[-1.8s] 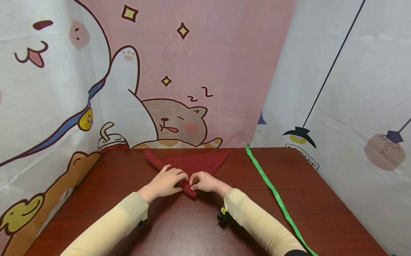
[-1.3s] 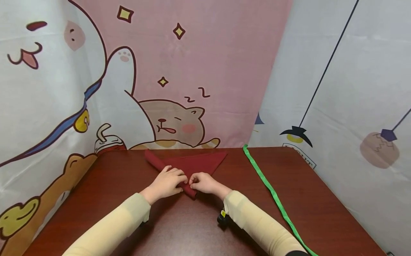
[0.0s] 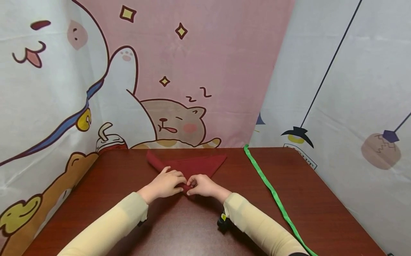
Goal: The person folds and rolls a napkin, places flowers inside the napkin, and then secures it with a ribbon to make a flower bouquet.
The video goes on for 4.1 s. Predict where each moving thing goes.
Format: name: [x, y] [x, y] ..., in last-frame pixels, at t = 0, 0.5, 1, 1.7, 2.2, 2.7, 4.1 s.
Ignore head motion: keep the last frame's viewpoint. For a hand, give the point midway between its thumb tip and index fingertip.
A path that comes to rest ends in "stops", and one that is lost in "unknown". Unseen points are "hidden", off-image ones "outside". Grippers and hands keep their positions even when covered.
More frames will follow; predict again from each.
right hand: [192, 191] [194, 190] [197, 186] [199, 187] [194, 193] [192, 196] [200, 186]

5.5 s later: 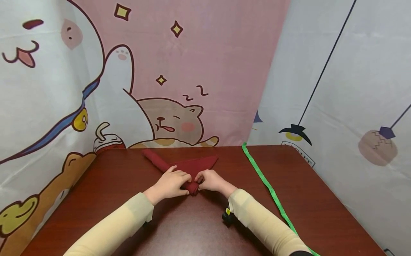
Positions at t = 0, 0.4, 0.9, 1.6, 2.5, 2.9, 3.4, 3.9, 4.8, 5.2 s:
dark red cloth napkin: [181, 166] [181, 166] [181, 166] [180, 167] [179, 166] [180, 165] [172, 165] [166, 168] [166, 173] [163, 174]
right hand: [202, 186] [200, 189] [195, 189] [196, 191] [201, 187] [199, 182] [196, 188] stops

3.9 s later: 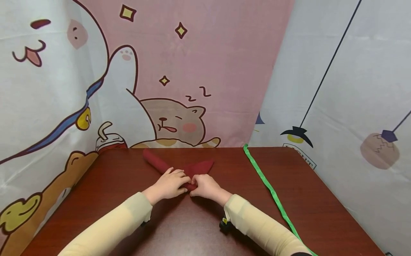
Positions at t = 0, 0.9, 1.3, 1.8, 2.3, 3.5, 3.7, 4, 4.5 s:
left hand: [193, 187] [191, 188] [190, 187] [191, 185] [190, 184] [188, 186] [188, 183] stops
right hand: [196, 191] [197, 191] [195, 189] [195, 187] [198, 183] [197, 189] [197, 188] [198, 185] [202, 183]

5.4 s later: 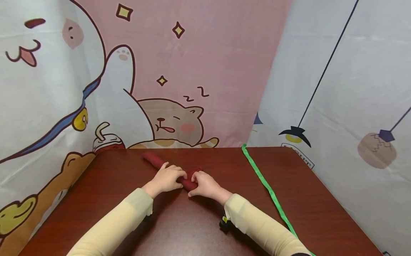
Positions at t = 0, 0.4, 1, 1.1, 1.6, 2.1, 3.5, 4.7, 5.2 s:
right hand: [195, 190] [192, 193] [195, 190] [195, 189] [198, 184] [197, 182] stops

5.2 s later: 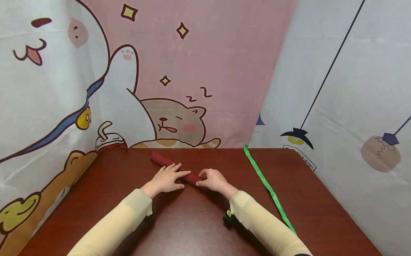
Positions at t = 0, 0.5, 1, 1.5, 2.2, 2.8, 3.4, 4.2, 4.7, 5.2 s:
dark red cloth napkin: [178, 169] [180, 172] [182, 175] [179, 179] [183, 177] [194, 175] [199, 176] [200, 178] [216, 164] [216, 164]
left hand: [191, 180] [194, 182] [197, 185] [196, 185] [197, 186] [201, 190] [205, 192] [202, 192] [203, 183] [226, 161]
right hand: [202, 181] [203, 187] [204, 194] [203, 198] [200, 197] [201, 203] [204, 208] [204, 210] [216, 198] [258, 169]

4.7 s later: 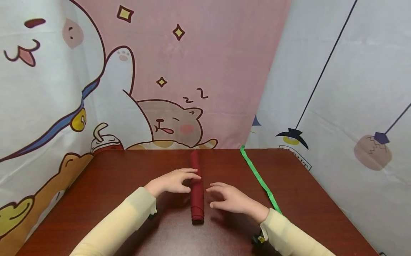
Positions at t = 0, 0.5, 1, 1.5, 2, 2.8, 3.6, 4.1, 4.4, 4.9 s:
green ribbon: [266, 189] [266, 189] [266, 189] [268, 189] [256, 184] [255, 178] [249, 174] [243, 172] [241, 173] [237, 176]
left hand: [200, 184] [223, 162] [236, 155] [242, 165] [248, 167] [245, 170] [232, 169] [215, 165] [204, 166] [185, 173]
right hand: [213, 198] [254, 169] [272, 185] [269, 185] [252, 177] [248, 172] [244, 171] [241, 172] [240, 173] [236, 176]

